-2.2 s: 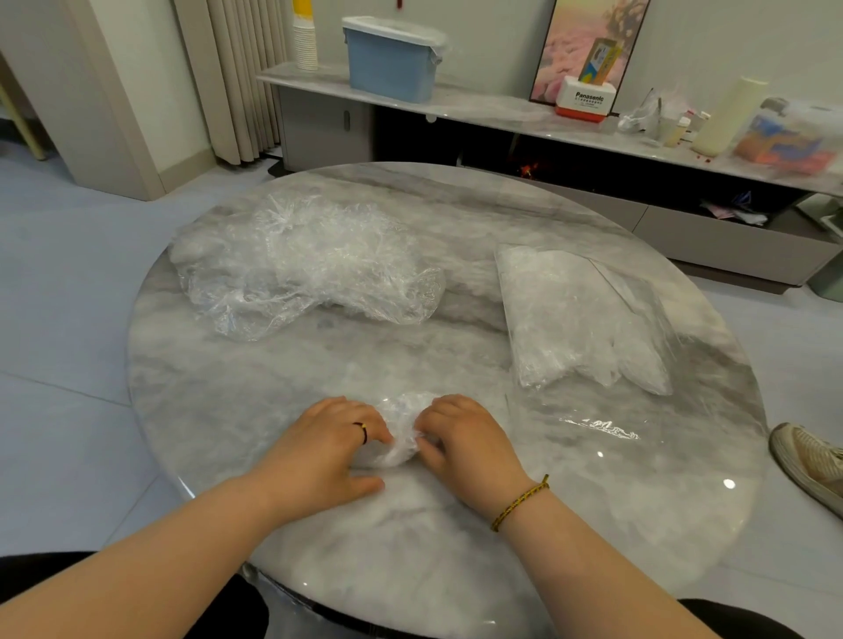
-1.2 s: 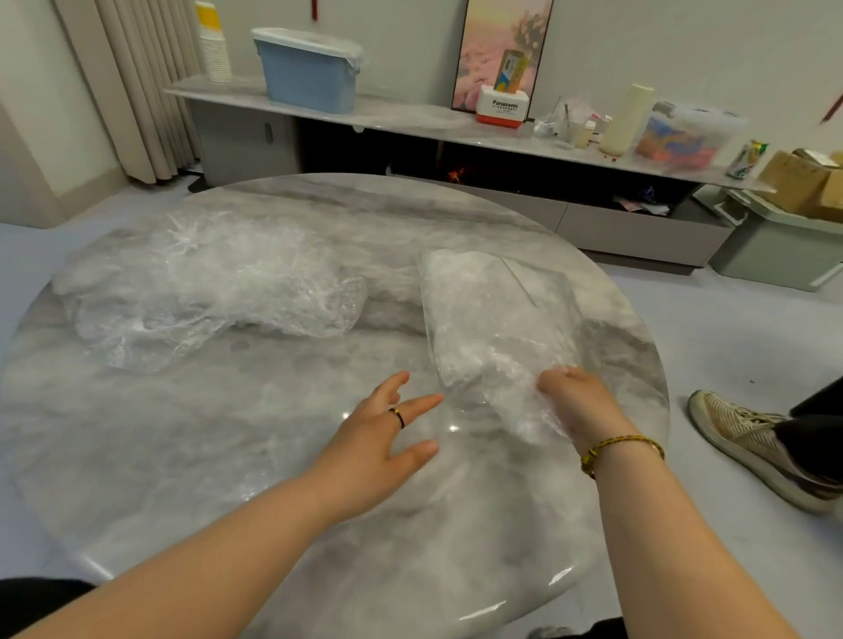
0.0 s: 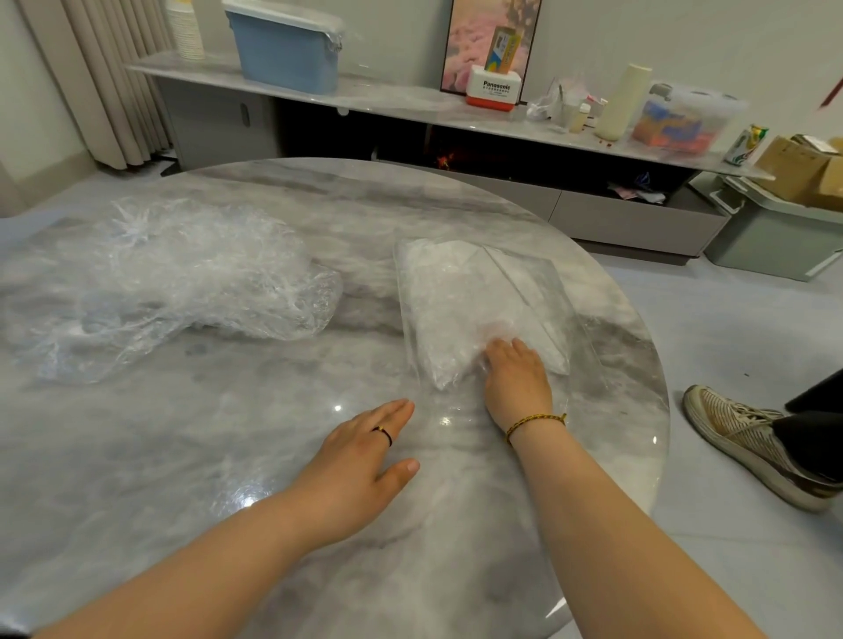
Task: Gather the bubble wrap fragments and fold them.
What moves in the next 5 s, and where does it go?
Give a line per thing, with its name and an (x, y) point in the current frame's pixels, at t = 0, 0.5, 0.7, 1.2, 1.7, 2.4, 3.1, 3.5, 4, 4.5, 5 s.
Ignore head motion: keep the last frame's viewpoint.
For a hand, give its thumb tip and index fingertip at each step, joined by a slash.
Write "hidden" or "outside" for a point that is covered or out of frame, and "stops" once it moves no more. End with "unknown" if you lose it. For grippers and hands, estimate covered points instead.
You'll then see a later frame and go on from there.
clear plastic elastic cover: hidden hidden hidden (257, 299) (276, 295) (202, 365) (223, 495) (216, 496) (239, 468) (262, 448) (242, 440)
left hand: (420, 441)/(414, 373) (429, 471)/(451, 431) (404, 466)/(419, 432) (189, 419)/(165, 357) (183, 424)/(159, 371) (185, 427)/(97, 329) (169, 507)/(186, 500) (159, 596)/(199, 574) (168, 463)/(149, 478) (232, 456)/(226, 474) (203, 476)/(244, 381)
right hand: (492, 363)/(485, 341) (506, 351)/(500, 324) (507, 352)/(501, 334) (322, 350)/(324, 347) (293, 365)/(286, 343) (277, 405)/(285, 411) (302, 593)/(282, 504) (332, 518)/(310, 506) (345, 431)/(341, 454) (336, 410)/(350, 380) (264, 477)/(270, 464)

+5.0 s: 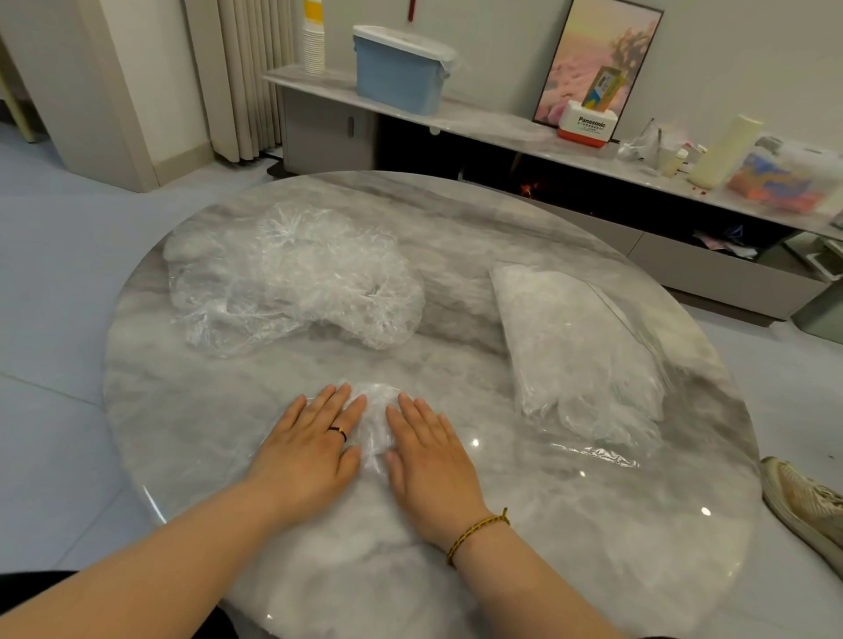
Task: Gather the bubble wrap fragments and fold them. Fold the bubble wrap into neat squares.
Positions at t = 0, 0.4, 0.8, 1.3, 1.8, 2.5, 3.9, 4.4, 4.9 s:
clear plastic elastic cover: (374, 424) (374, 428) (356, 465) (369, 462) (383, 445) (384, 462) (384, 470) (397, 460) (537, 424)
left hand: (349, 448)/(366, 372) (357, 447)/(370, 377) (327, 420)/(313, 448) (346, 455)/(338, 448) (364, 503)/(394, 459) (359, 449)/(371, 390) (400, 444)/(378, 394) (380, 454)/(359, 447) (467, 395)/(475, 393)
right hand: (379, 460)/(374, 450) (392, 454)/(379, 407) (397, 480)/(386, 481) (398, 551)/(373, 509) (422, 448)/(416, 443) (422, 428)/(424, 429) (393, 440)/(394, 394) (419, 426)/(449, 396) (554, 406)/(565, 413)

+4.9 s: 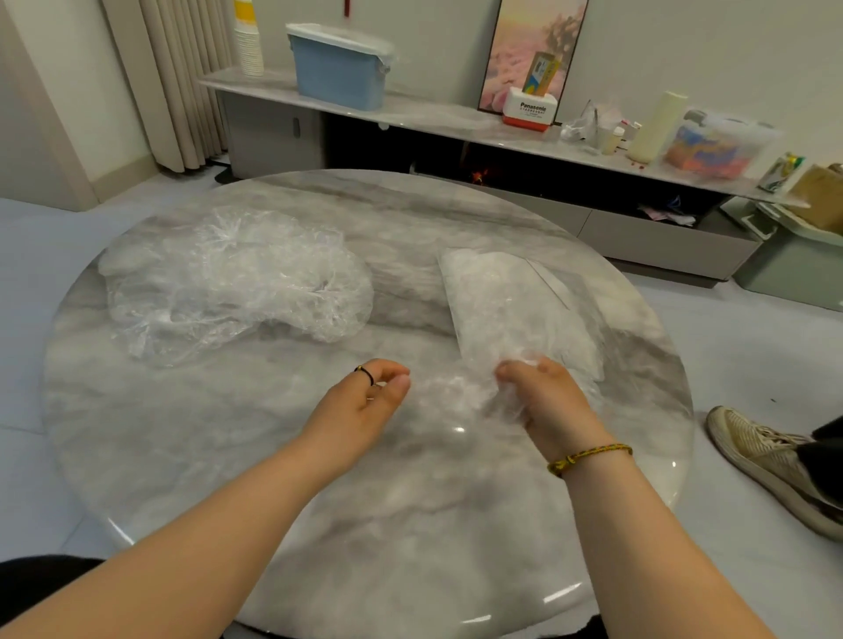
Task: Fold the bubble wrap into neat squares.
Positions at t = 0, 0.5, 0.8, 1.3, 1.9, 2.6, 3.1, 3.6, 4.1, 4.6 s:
clear plastic elastic cover: (477, 393) (548, 379) (530, 369) (552, 349) (553, 332) (550, 348) stops
clear plastic elastic cover: hidden hidden hidden hidden hidden hidden (313, 295) (306, 278) (274, 382) (320, 439)
left hand: (407, 372)/(415, 369) (506, 448)/(511, 408) (482, 419)/(459, 361) (479, 411)/(461, 355) (483, 422)/(470, 361) (388, 396)/(384, 358) (230, 397)/(204, 353) (230, 395)/(202, 351) (264, 458)/(235, 324) (253, 501)/(269, 392)
right hand: (492, 375)/(499, 378) (560, 384)/(563, 389) (544, 361)/(541, 378) (572, 333)/(570, 342) (563, 335)/(573, 319) (590, 346)/(571, 334) (319, 342)/(323, 316) (313, 319)/(304, 313) (312, 399)/(322, 421) (371, 497)/(365, 493)

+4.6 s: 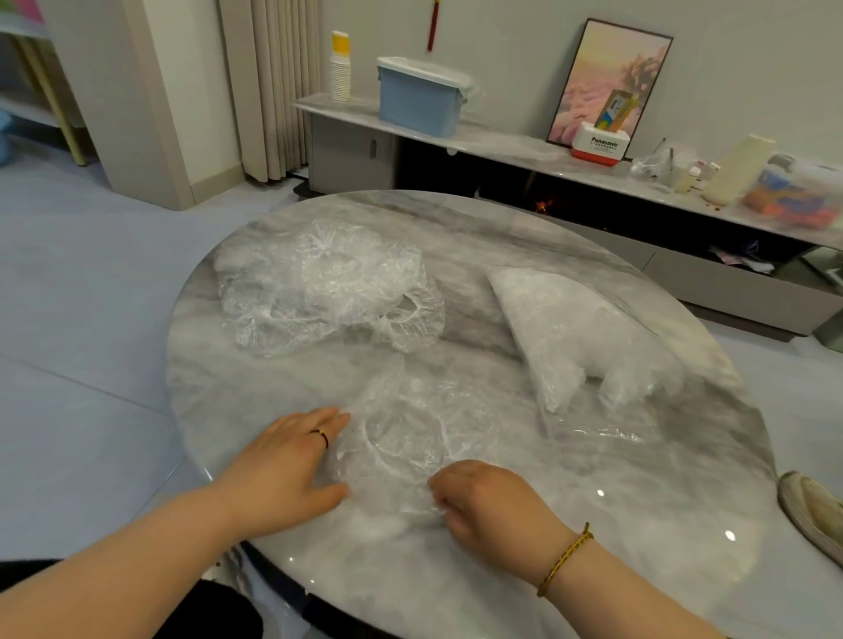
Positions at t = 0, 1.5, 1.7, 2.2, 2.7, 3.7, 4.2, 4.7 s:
clear plastic elastic cover: (408, 441) (404, 423) (407, 417) (410, 432) (433, 451) (429, 433) (414, 443) (423, 439)
left hand: (351, 489)/(357, 392) (396, 406)/(383, 396) (381, 491)/(395, 409) (356, 403)/(354, 413) (425, 446)/(416, 444) (449, 430)/(425, 398) (366, 428)/(365, 431) (370, 463)/(399, 445)
right hand: (449, 503)/(436, 500) (464, 437)/(466, 444) (481, 430)/(477, 433) (479, 415)/(481, 438) (466, 423)/(470, 425) (447, 439)/(435, 409) (378, 534)/(376, 530) (436, 439)/(446, 456)

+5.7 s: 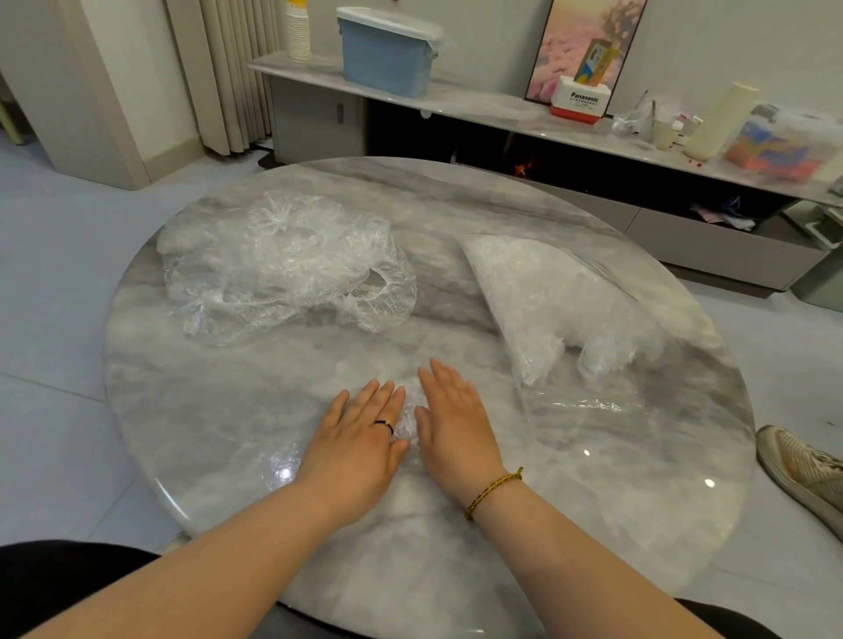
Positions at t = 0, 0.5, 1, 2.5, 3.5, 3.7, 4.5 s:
clear plastic elastic cover: (408, 411) (403, 421) (404, 422) (584, 340) (569, 329) hidden hidden
left hand: (404, 440)/(401, 371) (405, 424)/(395, 372) (392, 425)/(375, 393) (521, 404)/(511, 368) (498, 408)/(499, 366) (519, 419)/(530, 371) (291, 373)/(268, 316)
right hand: (417, 398)/(417, 353) (406, 406)/(405, 369) (421, 389)/(436, 348) (583, 329)/(595, 329) (577, 329)/(584, 318) (577, 321)/(603, 308) (452, 320)/(450, 315)

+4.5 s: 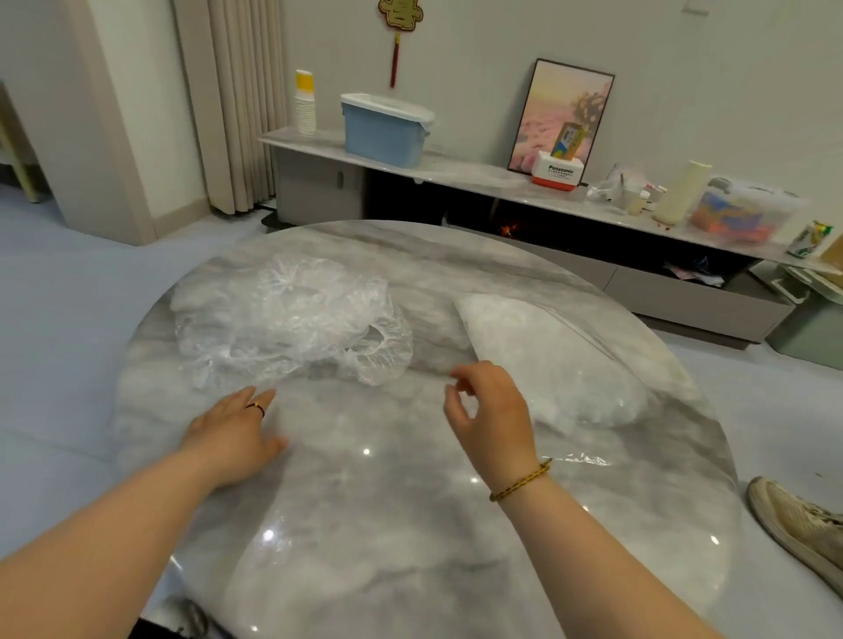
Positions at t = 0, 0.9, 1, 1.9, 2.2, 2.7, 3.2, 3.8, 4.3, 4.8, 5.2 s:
clear plastic elastic cover: (375, 345) (352, 381) (358, 408) (378, 458) (375, 470) (365, 497) (375, 504) (376, 494) (367, 508) (364, 481) (388, 480)
left hand: (293, 426)/(274, 371) (359, 437)/(328, 345) (373, 449)/(350, 361) (323, 470)/(311, 494) (315, 449)/(315, 467) (314, 438)/(312, 402) (378, 530)/(365, 490) (372, 544)/(386, 444) (361, 483)/(357, 470) (368, 490)/(345, 473) (374, 560)/(369, 499)
right hand: (446, 376)/(445, 371) (377, 414)/(385, 421) (376, 449)/(385, 458) (431, 497)/(444, 506) (447, 465)/(447, 475) (429, 456)/(431, 449) (393, 491)/(382, 455) (385, 474)/(377, 485) (419, 500)/(406, 504) (379, 574)/(367, 564) (421, 458)/(428, 482)

